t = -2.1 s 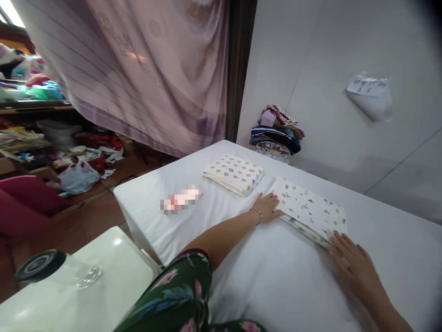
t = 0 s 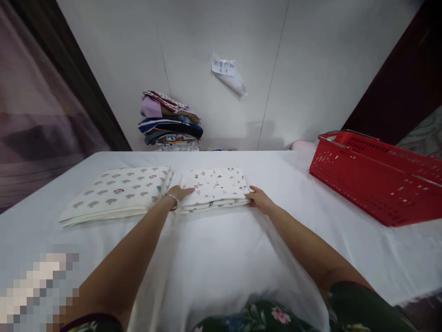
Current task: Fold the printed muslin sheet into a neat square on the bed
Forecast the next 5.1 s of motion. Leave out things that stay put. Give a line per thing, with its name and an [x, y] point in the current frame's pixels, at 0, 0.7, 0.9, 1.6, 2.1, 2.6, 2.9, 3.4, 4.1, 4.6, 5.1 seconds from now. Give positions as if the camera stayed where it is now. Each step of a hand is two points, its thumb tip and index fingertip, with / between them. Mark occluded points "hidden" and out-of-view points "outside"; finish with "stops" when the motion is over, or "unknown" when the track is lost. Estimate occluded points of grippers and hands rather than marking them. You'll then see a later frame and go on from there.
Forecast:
white muslin sheet with small plant and animal prints: [213, 187] [210, 203] [209, 205] [209, 204] [208, 204] [208, 204] [208, 205] [208, 205] [206, 205] [207, 209] [207, 209]
left hand: [193, 187]/[181, 187] [219, 222]/[219, 216] [219, 220]/[220, 220] [217, 225]/[217, 226] [231, 217]/[228, 205] [231, 222]/[229, 207] [231, 222]/[230, 207] [231, 222]/[230, 208] [231, 223]/[230, 208] [235, 225]/[231, 209] [210, 230]/[210, 224]
right hand: [245, 194]/[250, 186] [250, 219]/[245, 212] [247, 221]/[240, 217] [246, 224]/[241, 226] [246, 219]/[241, 219] [249, 192]/[248, 191] [239, 189]/[240, 192] [239, 190]/[241, 191] [238, 183]/[240, 185] [224, 189]/[222, 181] [216, 205]/[218, 193]

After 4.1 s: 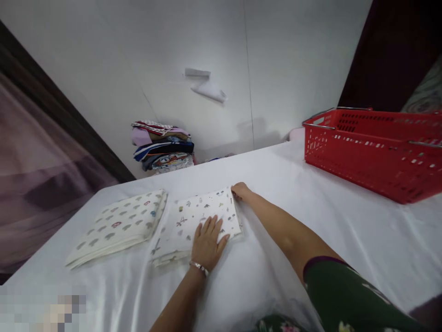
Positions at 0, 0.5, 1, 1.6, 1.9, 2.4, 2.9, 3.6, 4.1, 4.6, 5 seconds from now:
white muslin sheet with small plant and animal prints: [198, 222] [198, 227] [198, 227] [193, 230] [192, 231] [193, 231] [195, 231] [200, 227] [201, 226] [205, 226] [205, 226]
left hand: [226, 236]/[223, 220] [229, 238]/[224, 221] [201, 249]/[202, 242] [160, 264]/[159, 262] [156, 264]/[157, 267] [156, 265]/[159, 262] [164, 223]/[168, 227] [173, 208]/[175, 212] [169, 209]/[171, 213] [170, 242]/[167, 232] [172, 243]/[167, 234]
right hand: [231, 191]/[232, 192] [213, 201]/[211, 193] [210, 219]/[212, 205] [187, 257]/[180, 250] [191, 252]/[188, 252] [192, 255]/[188, 254] [191, 258]/[182, 256] [194, 258]/[182, 256] [193, 259]/[182, 256] [207, 216]/[208, 207] [222, 212]/[225, 200]

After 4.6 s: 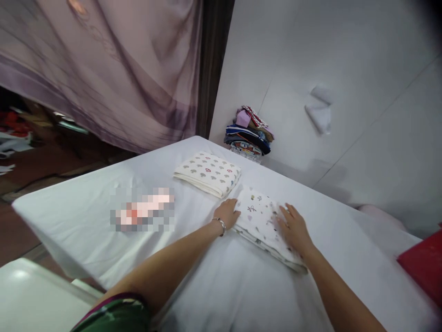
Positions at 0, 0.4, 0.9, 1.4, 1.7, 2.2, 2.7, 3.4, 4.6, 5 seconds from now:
white muslin sheet with small plant and animal prints: [268, 224] [268, 224] [269, 223] [272, 224] [272, 224] [268, 220] [266, 222] [261, 222] stops
left hand: [240, 212]/[238, 202] [240, 214]/[236, 204] [244, 206]/[237, 204] [240, 201]/[242, 207] [243, 204]/[243, 213] [241, 211]/[238, 211] [236, 217]/[235, 208] stops
right hand: [278, 220]/[278, 211] [285, 226]/[289, 217] [248, 238]/[252, 214] [252, 227]/[257, 209] [245, 227]/[251, 206] [245, 227]/[246, 209] [254, 207]/[255, 196] [244, 183]/[247, 184] [244, 191]/[243, 188] [241, 185]/[243, 185]

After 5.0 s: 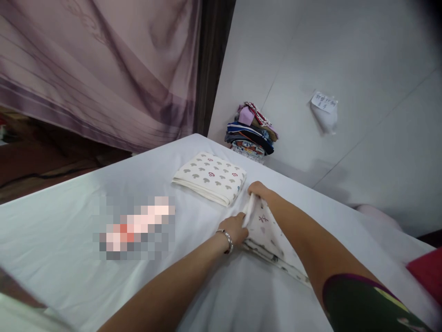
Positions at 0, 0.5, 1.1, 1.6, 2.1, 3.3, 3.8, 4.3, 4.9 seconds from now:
white muslin sheet with small plant and animal prints: [271, 236] [277, 235] [284, 238] [284, 238] [292, 237] [304, 240] [300, 239] stops
left hand: [244, 231]/[244, 217] [245, 229]/[241, 214] [246, 234]/[241, 214] [245, 225]/[240, 211] [247, 223]/[238, 208] [275, 248]/[275, 242] [269, 245]/[272, 244] [252, 245]/[269, 238] [249, 239]/[269, 232]
right hand: [248, 190]/[249, 190] [249, 202]/[250, 192] [265, 228]/[263, 215] [313, 268]/[307, 250] [343, 288]/[333, 273] [327, 285]/[318, 275] [322, 281]/[313, 277] [330, 293]/[314, 268] [331, 284]/[316, 261]

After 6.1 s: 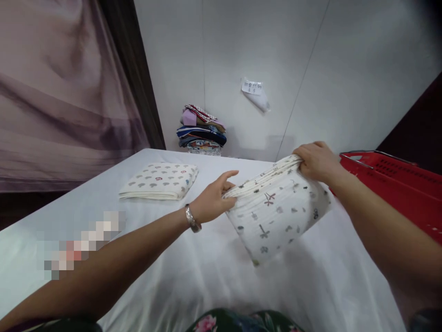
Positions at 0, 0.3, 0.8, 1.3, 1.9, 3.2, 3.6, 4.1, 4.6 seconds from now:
white muslin sheet with small plant and animal prints: [276, 207] [249, 221] [242, 214] [242, 215] [242, 214] [238, 211] [241, 211] [249, 212] [249, 212]
left hand: [234, 200]/[238, 173] [218, 213]/[220, 204] [214, 215]/[218, 203] [215, 219]/[223, 210] [214, 219]/[223, 209] [216, 213]/[213, 214] [215, 213]/[215, 211] [238, 212]/[233, 200] [237, 214]/[232, 201]
right hand: [301, 162]/[293, 159] [258, 184]/[254, 184] [251, 178]/[249, 177] [250, 185]/[250, 186] [251, 186]/[249, 184] [236, 195]/[238, 186] [232, 204]/[235, 192] [240, 202]/[241, 191] [254, 196]/[256, 187]

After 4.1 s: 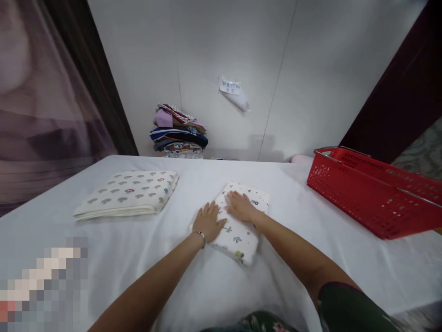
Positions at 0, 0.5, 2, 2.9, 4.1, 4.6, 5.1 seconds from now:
left hand: [226, 219]/[220, 206] [224, 220]/[218, 207] [221, 223]/[219, 210] [197, 223]/[196, 227] [213, 230]/[213, 216] [220, 234]/[217, 218] [220, 233]/[217, 217]
right hand: [227, 207]/[227, 196] [241, 199]/[242, 189] [233, 255]/[228, 233] [247, 267]/[237, 256] [244, 264]/[236, 259] [237, 221]/[233, 213] [218, 195]/[222, 185]

